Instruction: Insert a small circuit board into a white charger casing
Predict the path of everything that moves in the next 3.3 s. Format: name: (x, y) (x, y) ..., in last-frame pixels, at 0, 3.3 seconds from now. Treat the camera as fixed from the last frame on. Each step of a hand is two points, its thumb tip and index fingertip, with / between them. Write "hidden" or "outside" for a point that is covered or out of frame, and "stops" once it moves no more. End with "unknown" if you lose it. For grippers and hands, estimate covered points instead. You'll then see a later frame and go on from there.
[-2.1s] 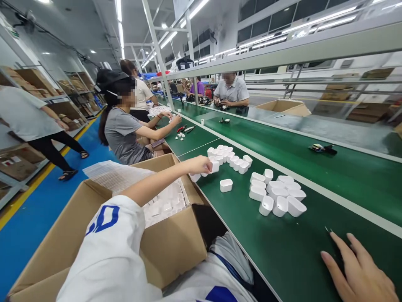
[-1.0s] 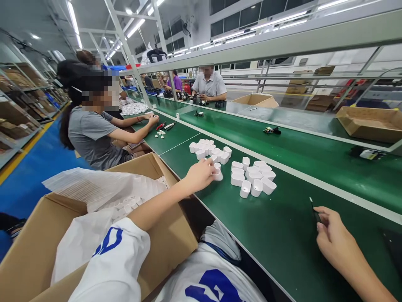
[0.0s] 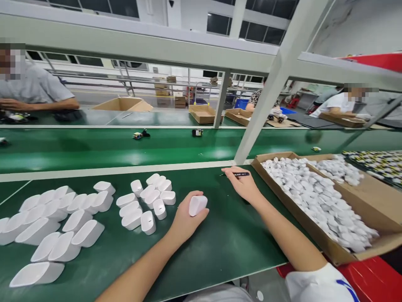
white charger casing: (197, 205) (206, 224)
left hand: (206, 209)/(202, 197) (220, 225)/(217, 212)
right hand: (225, 169)/(220, 173) (207, 209)/(204, 201)

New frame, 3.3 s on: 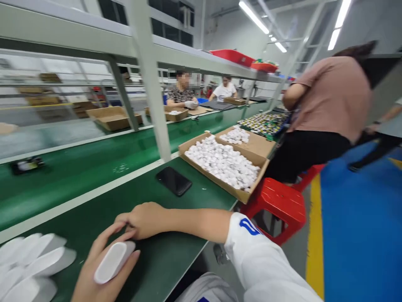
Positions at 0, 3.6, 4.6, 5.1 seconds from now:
white charger casing: (114, 261) (101, 258) (107, 250) (109, 255)
black tweezers: hidden (118, 214) (120, 203) (127, 198)
left hand: (135, 247)/(133, 233) (117, 255)/(115, 239) (115, 247)/(123, 232) (115, 247)/(122, 233)
right hand: (122, 237)/(117, 229) (110, 224)/(116, 222) (110, 211)/(113, 210) (123, 204)/(126, 209)

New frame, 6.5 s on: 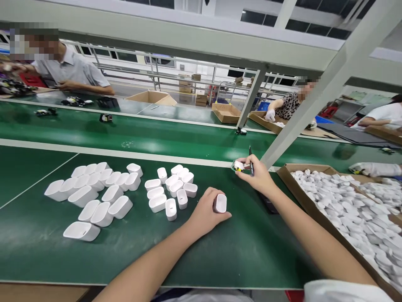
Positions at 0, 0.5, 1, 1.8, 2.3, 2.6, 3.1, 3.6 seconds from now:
black tweezers: (251, 163) (260, 195) (250, 205) (260, 203) (250, 207) (247, 208) (244, 199) (270, 203)
small circuit board: (238, 167) (235, 192) (231, 206) (239, 199) (231, 209) (230, 210) (226, 206) (224, 205)
left hand: (228, 213)/(226, 198) (236, 225)/(230, 187) (240, 218)/(232, 198) (231, 217)/(231, 198) (229, 217)/(236, 198) (230, 217)/(236, 200) (230, 211)/(232, 197) (232, 214)/(229, 196)
right hand: (236, 170)/(245, 165) (237, 204)/(253, 200) (230, 220)/(232, 199) (240, 202)/(241, 187) (237, 214)/(231, 197) (234, 214)/(227, 196) (232, 205)/(229, 186) (250, 192)/(246, 202)

